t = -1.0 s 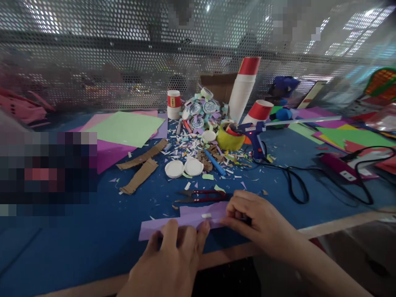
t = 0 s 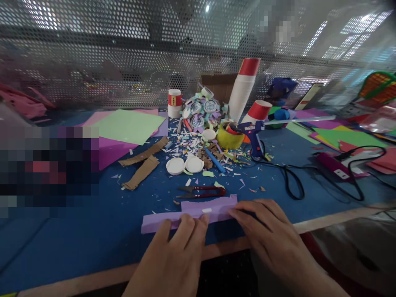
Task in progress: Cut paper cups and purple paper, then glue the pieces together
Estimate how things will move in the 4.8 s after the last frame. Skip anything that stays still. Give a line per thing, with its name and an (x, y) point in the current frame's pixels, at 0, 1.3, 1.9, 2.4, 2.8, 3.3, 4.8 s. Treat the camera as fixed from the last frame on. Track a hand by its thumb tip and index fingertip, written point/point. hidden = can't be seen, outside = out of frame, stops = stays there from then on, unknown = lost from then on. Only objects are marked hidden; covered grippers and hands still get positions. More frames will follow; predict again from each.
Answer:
purple paper strip: (190, 214) (208, 208) (208, 207) (208, 207) (208, 209) (198, 173) (138, 141)
red-handled thread snips: (202, 192) (202, 192) (202, 192) (202, 192) (202, 192) (202, 192) (204, 183)
right hand: (248, 220)/(230, 213) (225, 244)/(215, 220) (241, 236)/(231, 215) (264, 224)/(256, 205) (256, 211)/(255, 209) (248, 172)/(250, 177) (200, 188)/(200, 190)

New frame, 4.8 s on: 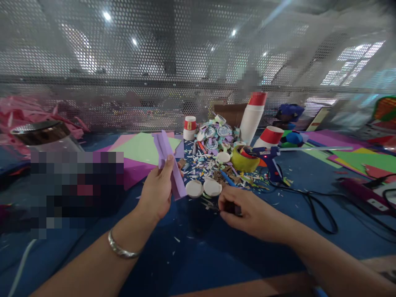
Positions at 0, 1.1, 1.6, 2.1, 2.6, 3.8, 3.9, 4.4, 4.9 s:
purple paper strip: (170, 164) (171, 161) (171, 163) (182, 169) (182, 170) (184, 170) stops
red-handled thread snips: (228, 207) (230, 198) (232, 201) (234, 200) (232, 202) (229, 199) stops
left hand: (179, 154)/(181, 166) (181, 169)/(183, 168) (181, 169)/(182, 168) (192, 178)/(193, 176) (194, 177)/(194, 173) (201, 181)/(197, 179) (202, 182)/(198, 180) (203, 182)/(200, 181) (206, 182)/(203, 180)
right hand: (225, 213)/(224, 215) (223, 185)/(220, 190) (224, 186)/(222, 193) (224, 187)/(224, 197) (224, 189)/(224, 199) (223, 191)/(225, 205) stops

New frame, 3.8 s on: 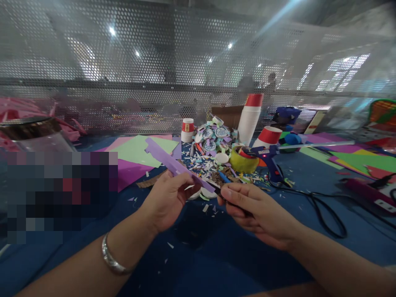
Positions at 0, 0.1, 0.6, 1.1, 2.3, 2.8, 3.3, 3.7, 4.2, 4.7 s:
purple paper strip: (178, 167) (178, 167) (178, 168) (181, 168) (179, 170) (180, 173) (151, 171) (197, 209) (208, 207) (167, 148)
red-handled thread snips: (226, 198) (226, 198) (226, 196) (226, 196) (230, 193) (228, 194) (233, 181) (217, 165) (209, 165) (213, 176)
left hand: (197, 179)/(192, 176) (198, 179)/(193, 177) (199, 180)/(196, 178) (202, 179)/(198, 177) (198, 174)/(197, 175) (201, 181)/(201, 179) (191, 165)/(191, 157) (197, 173)/(210, 161) (189, 169)/(203, 164) (181, 157)/(182, 160)
right hand: (220, 188)/(223, 205) (220, 188)/(224, 205) (222, 187)/(224, 204) (222, 186)/(224, 202) (222, 196)/(224, 189) (224, 196)/(225, 194) (230, 181)/(231, 186) (209, 165)/(212, 171) (199, 170)/(206, 166) (203, 181)/(205, 172)

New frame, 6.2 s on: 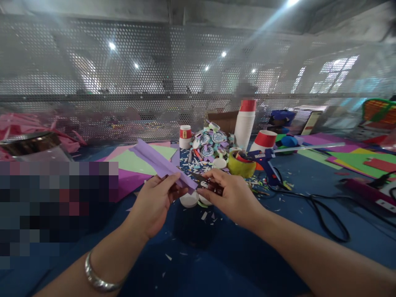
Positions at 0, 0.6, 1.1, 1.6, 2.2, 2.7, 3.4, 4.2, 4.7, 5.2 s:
purple paper strip: (164, 166) (165, 171) (165, 176) (166, 177) (167, 179) (171, 182) (171, 177) (174, 179) (161, 185) (164, 217)
red-handled thread snips: (207, 184) (210, 185) (211, 185) (213, 187) (215, 191) (214, 191) (219, 189) (222, 189) (221, 171) (224, 168)
left hand: (181, 173)/(184, 175) (188, 182)/(191, 180) (189, 185)/(193, 181) (190, 187)/(195, 182) (194, 188)/(197, 185) (201, 193)/(199, 190) (189, 177)/(199, 182) (192, 177)/(201, 184) (174, 186)/(172, 201) (178, 220)/(174, 231)
right hand: (199, 192)/(200, 181) (204, 191)/(201, 184) (205, 191)/(203, 187) (208, 193)/(205, 191) (209, 194)/(203, 191) (209, 196)/(203, 194) (205, 190)/(206, 187) (207, 188)/(207, 189) (210, 174)/(214, 171) (211, 171)/(217, 168)

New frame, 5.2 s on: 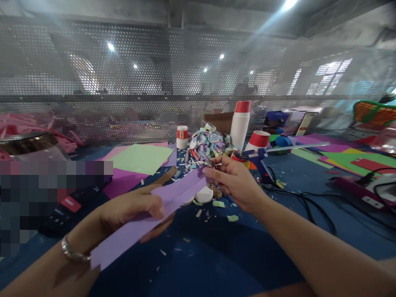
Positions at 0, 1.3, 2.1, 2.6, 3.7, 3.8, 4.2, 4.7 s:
purple paper strip: (158, 213) (148, 155) (155, 162) (145, 161) (148, 168) (148, 168) (149, 168) (153, 170)
red-handled thread snips: (217, 167) (203, 176) (203, 181) (193, 188) stops
left hand: (170, 216)/(167, 225) (177, 172)/(180, 168) (172, 172)/(174, 168) (172, 180)/(173, 174) (181, 182)/(172, 179) stops
right hand: (204, 169)/(211, 167) (197, 175)/(202, 178) (194, 186)/(199, 181) (189, 185)/(192, 198) (189, 185)/(193, 203) stops

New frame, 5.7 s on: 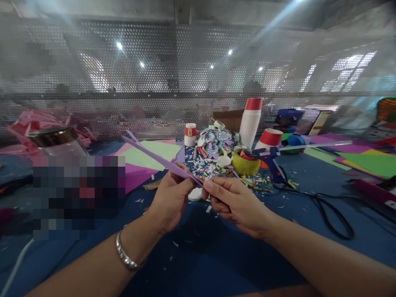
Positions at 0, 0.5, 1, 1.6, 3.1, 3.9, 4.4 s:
purple paper strip: (165, 162) (166, 165) (170, 151) (168, 152) (175, 163) stops
red-handled thread snips: (207, 188) (215, 200) (219, 195) (219, 191) (224, 190) (223, 188) (222, 191)
left hand: (203, 180)/(188, 176) (202, 187)/(192, 181) (203, 185)/(200, 166) (196, 171)/(198, 170) (206, 180)/(205, 183) (206, 179)/(207, 180) (206, 182)/(205, 182)
right hand: (202, 181)/(206, 199) (202, 180)/(208, 203) (204, 177)/(208, 203) (206, 176)/(210, 201) (211, 168)/(219, 186) (211, 169)/(216, 189) (211, 172)/(218, 190)

